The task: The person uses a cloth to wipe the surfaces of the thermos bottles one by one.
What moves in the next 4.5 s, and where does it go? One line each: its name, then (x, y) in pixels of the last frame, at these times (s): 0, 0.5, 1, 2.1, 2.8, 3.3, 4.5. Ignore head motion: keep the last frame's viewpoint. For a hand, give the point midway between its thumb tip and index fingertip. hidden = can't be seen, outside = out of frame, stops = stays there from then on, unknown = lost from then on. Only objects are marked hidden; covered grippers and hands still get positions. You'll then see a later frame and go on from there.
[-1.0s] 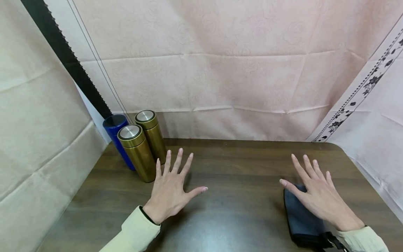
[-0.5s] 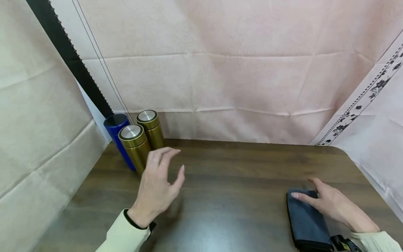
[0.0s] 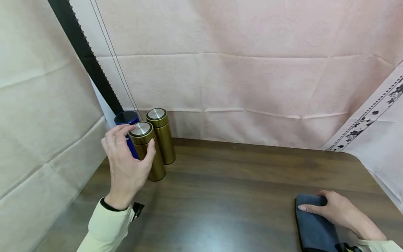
gold thermos bottle: (150, 152) (150, 152) (150, 151) (160, 156) (192, 160) (212, 158) (230, 161)
dark blue-gray cloth: (316, 225) (317, 226) (313, 224) (313, 211) (298, 190) (286, 182) (258, 166)
left hand: (143, 133) (140, 130) (140, 130) (150, 133) (191, 137) (215, 137) (235, 142)
right hand: (309, 201) (307, 200) (304, 200) (308, 186) (294, 168) (282, 161) (256, 152)

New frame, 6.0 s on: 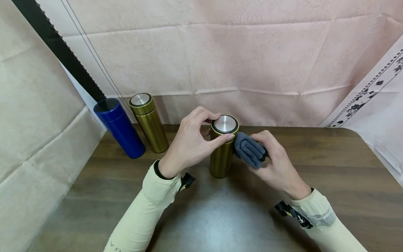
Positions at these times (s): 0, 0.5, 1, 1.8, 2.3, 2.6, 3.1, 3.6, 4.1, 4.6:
dark blue-gray cloth: (250, 149) (243, 154) (239, 161) (237, 169) (241, 166) (247, 154) (245, 152) (240, 153) (235, 159) (232, 173)
right hand: (245, 150) (239, 161) (236, 170) (238, 177) (239, 170) (242, 158) (244, 149) (234, 155) (223, 167) (221, 175)

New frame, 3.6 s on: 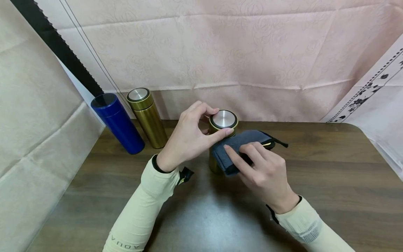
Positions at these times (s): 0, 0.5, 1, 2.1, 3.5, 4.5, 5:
dark blue-gray cloth: (239, 149) (235, 155) (231, 169) (228, 171) (230, 158) (239, 181) (242, 175)
right hand: (233, 152) (222, 164) (221, 171) (224, 170) (205, 153) (209, 177) (211, 174)

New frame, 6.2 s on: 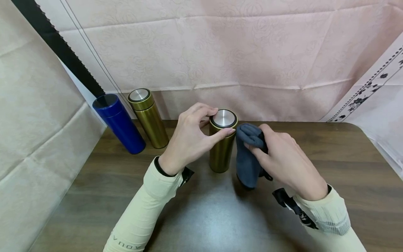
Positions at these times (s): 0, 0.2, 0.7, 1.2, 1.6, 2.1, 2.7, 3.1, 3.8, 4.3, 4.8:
dark blue-gray cloth: (249, 155) (243, 150) (242, 148) (239, 154) (239, 169) (245, 168) (245, 146) (241, 149) (236, 157) (247, 148) (247, 140)
right hand: (250, 142) (249, 137) (246, 130) (236, 134) (232, 148) (237, 145) (236, 123) (231, 135) (229, 151) (242, 140) (241, 129)

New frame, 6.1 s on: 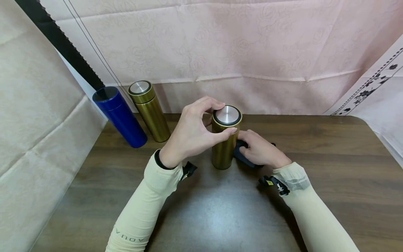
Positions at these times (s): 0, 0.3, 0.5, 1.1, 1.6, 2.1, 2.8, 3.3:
dark blue-gray cloth: (244, 155) (249, 146) (251, 139) (242, 150) (241, 158) (242, 152) (253, 150) (262, 131)
left hand: (229, 120) (229, 120) (229, 120) (228, 120) (227, 122) (227, 123) (222, 129) (221, 139)
right hand: (233, 143) (242, 134) (244, 126) (232, 136) (231, 145) (239, 138) (238, 136) (254, 127)

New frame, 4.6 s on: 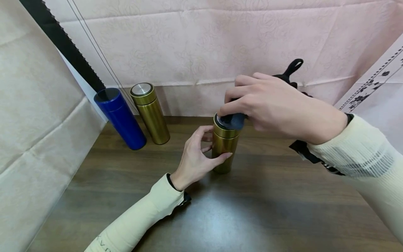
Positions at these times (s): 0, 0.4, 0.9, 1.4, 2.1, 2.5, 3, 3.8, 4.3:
dark blue-gray cloth: hidden (233, 110) (241, 116) (232, 110) (233, 119) (232, 112) (235, 118) (246, 114) (229, 116)

